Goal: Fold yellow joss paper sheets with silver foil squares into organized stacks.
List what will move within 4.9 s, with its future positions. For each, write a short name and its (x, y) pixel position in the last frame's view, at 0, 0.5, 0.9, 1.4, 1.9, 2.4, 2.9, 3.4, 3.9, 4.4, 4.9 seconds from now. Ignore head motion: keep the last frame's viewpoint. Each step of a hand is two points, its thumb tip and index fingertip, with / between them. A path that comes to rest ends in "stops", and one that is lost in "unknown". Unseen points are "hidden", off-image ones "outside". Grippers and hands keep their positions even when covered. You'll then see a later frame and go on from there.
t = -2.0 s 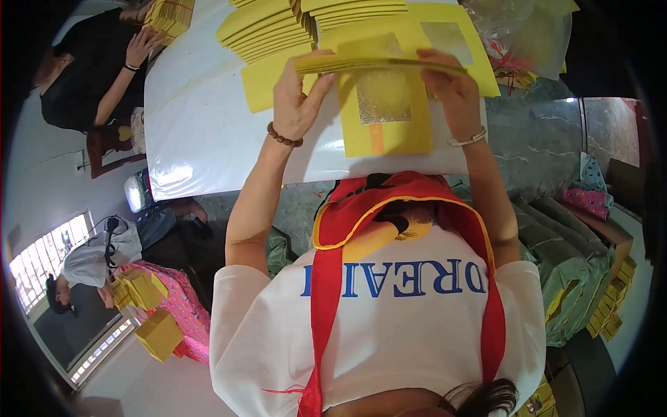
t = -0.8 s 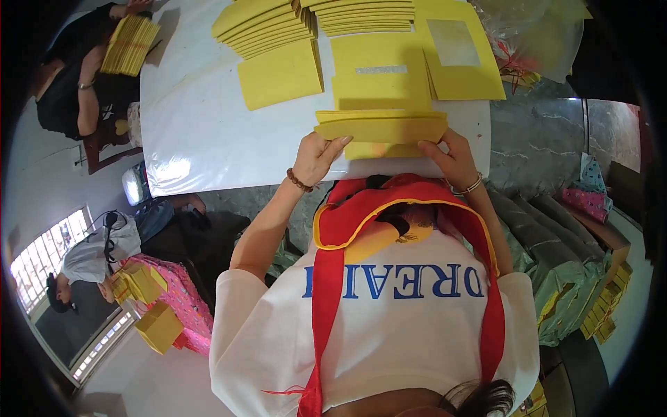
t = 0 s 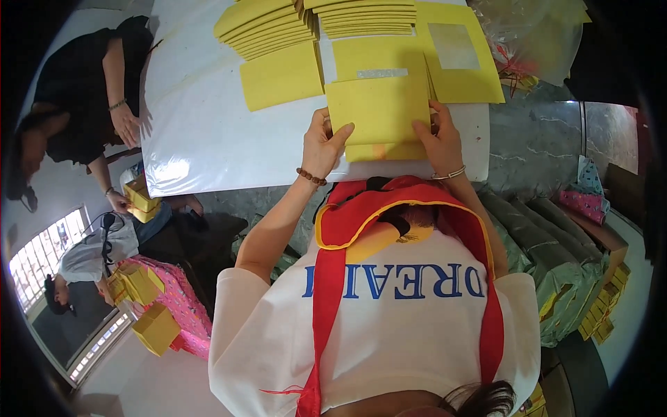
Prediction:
left hand: (349, 124)/(344, 115) (343, 121)/(343, 117) (344, 119)/(344, 116) (344, 125)/(344, 124) (343, 116)/(343, 116) (344, 113)/(342, 111) (344, 115)/(337, 105) (345, 116)/(333, 96) (346, 115)/(340, 101) stops

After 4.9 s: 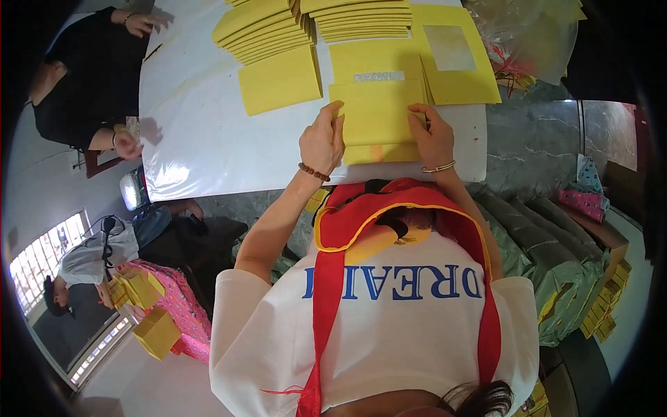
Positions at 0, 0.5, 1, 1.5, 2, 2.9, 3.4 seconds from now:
bunch of yellow joss paper sheets: (377, 113) (377, 115) (377, 118) (375, 110) (379, 114) (323, 93) (279, 82)
left hand: (341, 119)/(338, 108) (360, 133)/(388, 125) (356, 131)/(371, 121) (382, 140)/(379, 104) (387, 154)/(387, 113) (314, 116)/(323, 83) (280, 109)/(287, 79)
right hand: (411, 118)/(412, 110) (411, 118)/(412, 113) (367, 172)/(352, 146) (370, 172)/(363, 151) (401, 174)/(402, 141) (444, 137)/(435, 120) (440, 136)/(433, 126)

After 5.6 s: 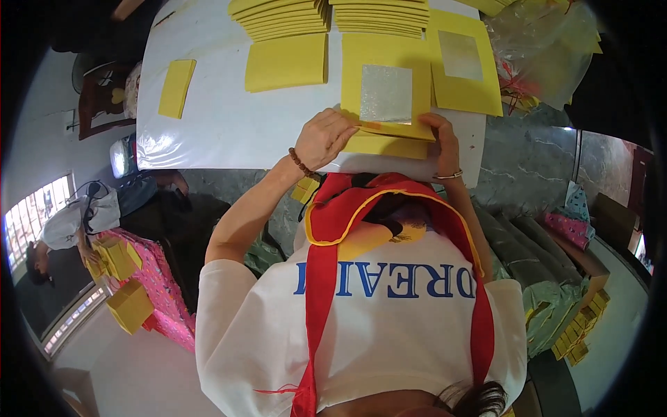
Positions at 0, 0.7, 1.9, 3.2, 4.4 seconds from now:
left hand: (353, 132)/(354, 126) (351, 126)/(350, 122) (360, 147)/(370, 135) (358, 156)/(379, 134) (361, 147)/(375, 132)
right hand: (433, 127)/(423, 118) (419, 132)/(422, 116) stops

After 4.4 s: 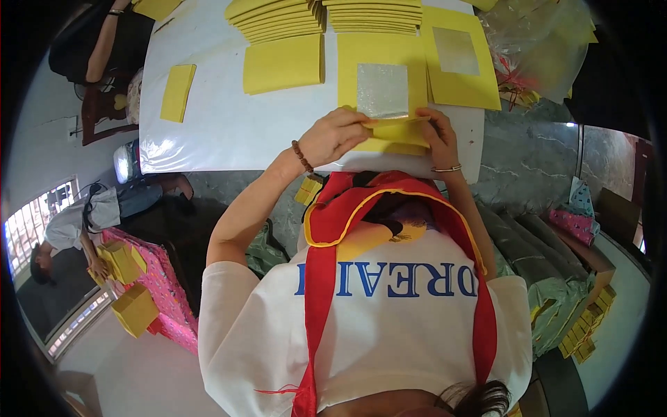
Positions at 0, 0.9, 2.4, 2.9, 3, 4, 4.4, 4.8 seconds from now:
bunch of yellow joss paper sheets: (382, 93) (382, 92) (384, 102) (380, 118) (377, 113) stops
left hand: (361, 145)/(373, 130) (358, 154)/(379, 131) (340, 124)/(358, 102) (342, 135)/(342, 129) (341, 126)/(339, 125) (340, 115)/(321, 94) (386, 123)/(390, 98) (397, 126)/(395, 97)
right hand: (420, 127)/(421, 111) (417, 126)/(420, 111) (420, 128)/(422, 114) (411, 140)/(412, 128) (411, 131)/(413, 120) (405, 115)/(408, 103) (409, 115)/(411, 103) (414, 116)/(416, 103)

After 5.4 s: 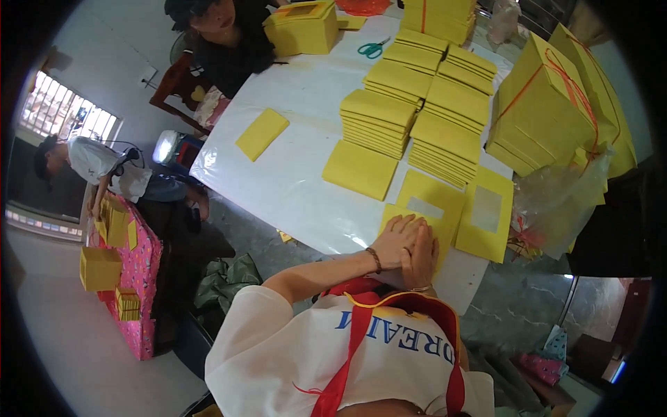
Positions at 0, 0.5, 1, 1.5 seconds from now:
left hand: (414, 249)/(423, 228) (416, 247)/(422, 224) (412, 267)/(422, 247) (410, 262)/(423, 246)
right hand: (402, 251)/(419, 227) (404, 253)/(415, 233) (425, 259)/(442, 240) (422, 256)/(439, 236)

